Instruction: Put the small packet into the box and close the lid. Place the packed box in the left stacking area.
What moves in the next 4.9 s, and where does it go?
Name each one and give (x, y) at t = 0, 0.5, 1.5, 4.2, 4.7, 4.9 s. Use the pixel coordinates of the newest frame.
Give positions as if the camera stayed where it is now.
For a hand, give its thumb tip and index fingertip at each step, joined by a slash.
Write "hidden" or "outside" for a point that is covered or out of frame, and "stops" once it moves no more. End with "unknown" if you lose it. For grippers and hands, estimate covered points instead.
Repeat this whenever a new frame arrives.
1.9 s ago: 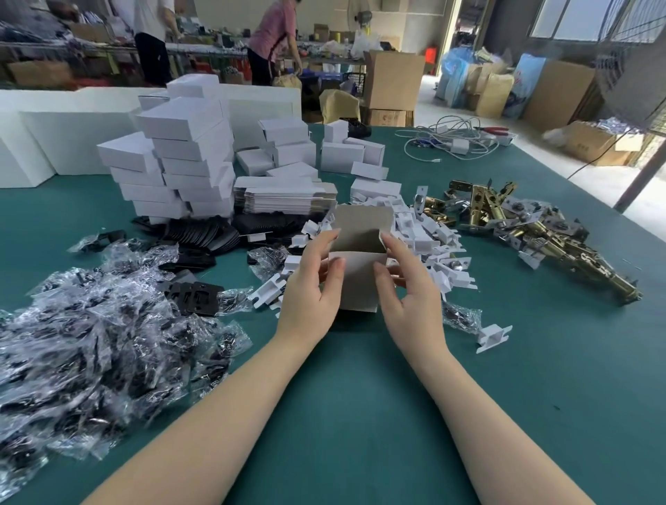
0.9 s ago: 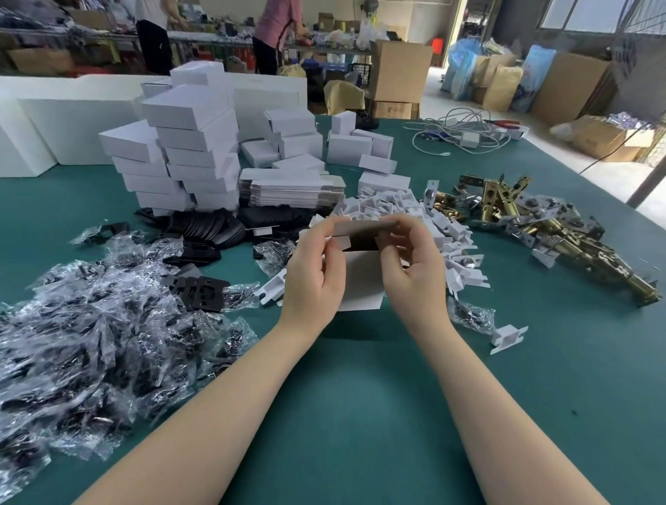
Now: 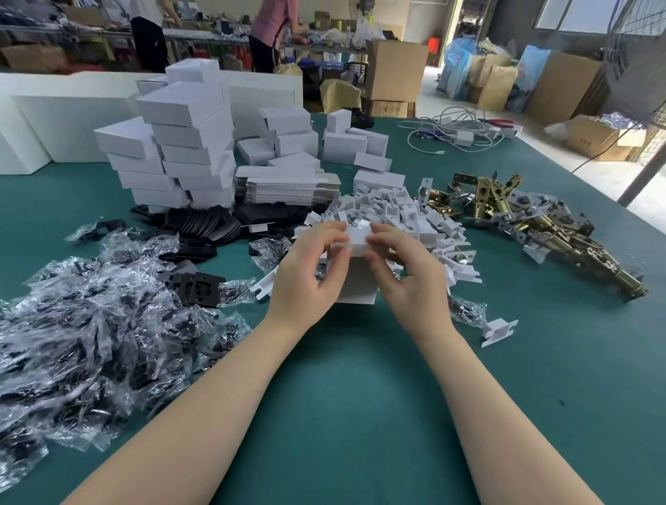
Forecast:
small white cardboard box: (357, 267) (356, 268) (354, 268) (126, 114) (117, 115) (117, 115)
left hand: (342, 245)/(344, 238) (343, 232)/(345, 223) (340, 234)/(344, 228) (105, 95)/(105, 117) (264, 100)/(285, 60) (273, 174)/(296, 145)
right hand: (368, 251)/(367, 237) (369, 236)/(373, 227) (369, 235)/(374, 228) (353, 278)/(364, 246) (351, 285)/(354, 255) (350, 283)/(354, 254)

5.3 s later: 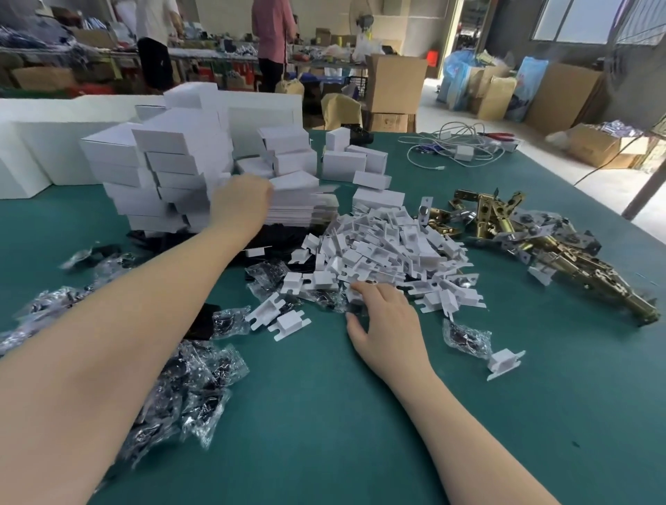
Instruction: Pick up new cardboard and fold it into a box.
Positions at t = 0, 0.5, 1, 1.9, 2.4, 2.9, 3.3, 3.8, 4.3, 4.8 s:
white folding cardboard carton: (283, 192) (355, 232) (341, 269) (351, 263) (354, 268) (363, 282) (349, 290) (356, 313) (358, 321) (369, 295)
left hand: (261, 185)/(264, 190) (339, 249)/(336, 237) (325, 282)/(329, 266) (335, 292)/(335, 281) (341, 296)/(338, 248) (340, 317)/(336, 254) (325, 274)/(320, 256) (348, 289)/(349, 282) (333, 278)/(326, 306) (337, 284)/(328, 255)
right hand: (349, 310)/(352, 281) (398, 287)/(387, 295) (409, 274)/(401, 257) (358, 297)/(376, 264) (383, 304)/(389, 265) (392, 295)/(385, 269) (377, 299)/(354, 288) (377, 282)/(385, 316) (388, 279)/(395, 318) (415, 268)/(392, 295)

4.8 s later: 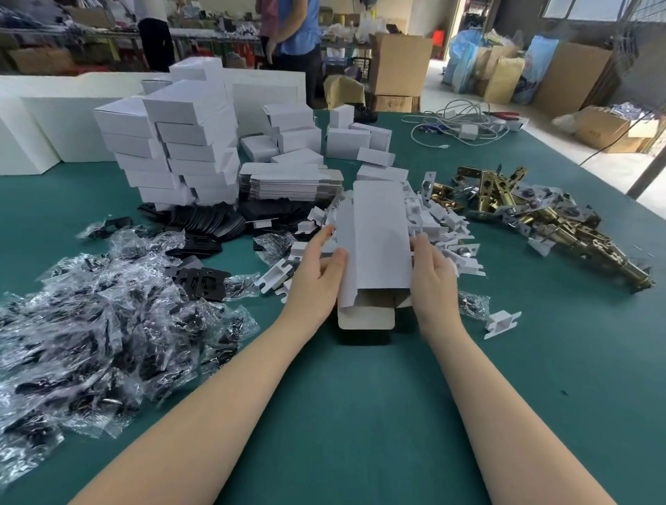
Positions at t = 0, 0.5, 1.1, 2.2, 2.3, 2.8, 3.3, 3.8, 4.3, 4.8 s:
white folding cardboard carton: (375, 248) (354, 252) (344, 257) (364, 258) (359, 254) (349, 244) (357, 245) (358, 248) (365, 225) (358, 262)
left hand: (342, 250)/(334, 223) (338, 251)/(349, 241) (316, 234)/(334, 232) (360, 271)/(355, 257) (355, 261)/(351, 250) (349, 250)/(341, 246) (338, 242)/(352, 254) (355, 255)/(361, 259) (373, 278)/(355, 219) (366, 292)/(351, 226)
right hand: (417, 234)/(395, 260) (382, 249)/(375, 230) (368, 293)/(361, 250) (375, 262)/(380, 250) (377, 252)/(382, 242) (363, 279)/(362, 262) (368, 258)/(369, 240) (378, 248)/(381, 254) (398, 245)/(412, 230) (380, 240)/(379, 229)

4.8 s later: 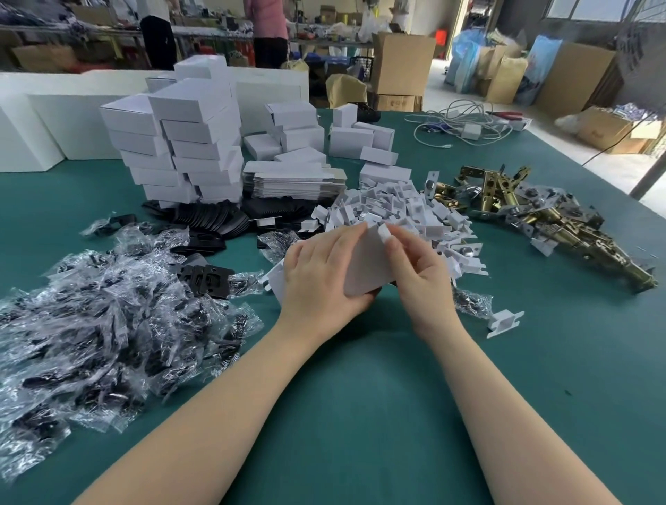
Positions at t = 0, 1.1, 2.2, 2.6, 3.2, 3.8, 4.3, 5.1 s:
white folding cardboard carton: (362, 260) (365, 260) (357, 252) (353, 251) (352, 248) (354, 248) (346, 242) (383, 244)
left hand: (370, 290)/(356, 224) (372, 292)/(360, 222) (367, 285)/(343, 215) (370, 283)/(340, 211) (370, 280)/(335, 209) (373, 280)/(339, 209) (370, 262)/(327, 203) (365, 267)/(361, 230)
right hand: (384, 238)/(384, 227) (391, 242)/(387, 223) (386, 239)/(386, 222) (381, 243)/(381, 223) (382, 244)/(382, 230) (382, 250)/(388, 238) (389, 279)/(364, 229) (398, 247)/(403, 231)

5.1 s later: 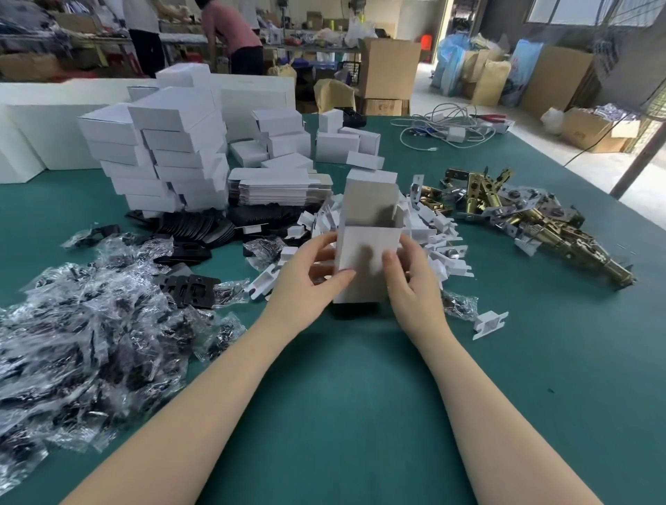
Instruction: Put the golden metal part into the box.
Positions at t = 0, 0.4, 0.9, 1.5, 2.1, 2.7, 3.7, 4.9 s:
white folding cardboard carton: (367, 250) (379, 255) (369, 241) (368, 238) (367, 238) (376, 245) (380, 255) (365, 265)
golden metal door latch: hidden hidden hidden hidden (467, 221) (486, 263) (490, 267) (377, 217)
left hand: (349, 272)/(345, 236) (360, 278)/(359, 251) (357, 265)/(357, 237) (355, 263)/(355, 234) (354, 263)/(355, 234) (361, 274)/(353, 253) (371, 279)/(362, 257) (349, 293)/(346, 263)
right hand: (381, 252)/(387, 235) (435, 204)/(438, 196) (475, 214)/(477, 213) (474, 208)/(472, 204) (467, 237)/(471, 233) (481, 238)/(482, 241) (481, 245)/(497, 255) (385, 185)/(388, 177)

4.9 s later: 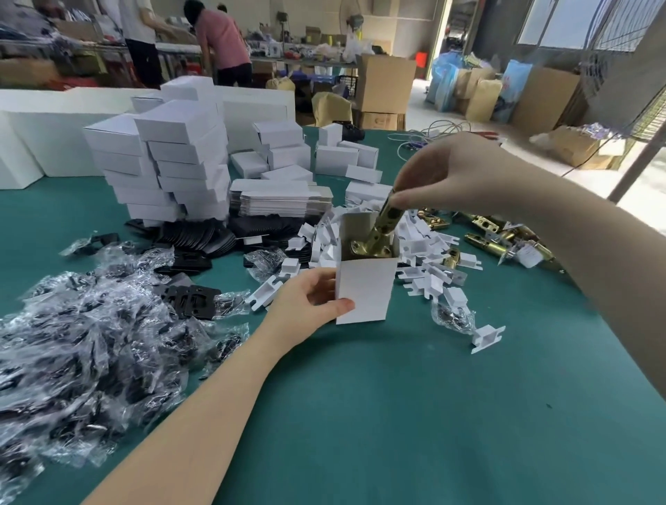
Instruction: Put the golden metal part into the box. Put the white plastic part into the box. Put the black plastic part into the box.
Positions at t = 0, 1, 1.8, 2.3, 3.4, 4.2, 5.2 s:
small white plastic part: hidden hidden hidden hidden (417, 265) (384, 238) hidden
left hand: (349, 305)/(347, 276) (350, 303)/(344, 276) (351, 308)/(351, 276) (355, 307)/(352, 278) (355, 305)/(351, 278) (354, 309)/(343, 289) (277, 254)/(283, 222)
right hand: (388, 202)/(390, 194) (413, 272)/(400, 261) (395, 282)/(400, 281) (389, 278)/(405, 281) (419, 265)/(414, 259) (395, 225)/(394, 234) (345, 298)/(359, 273)

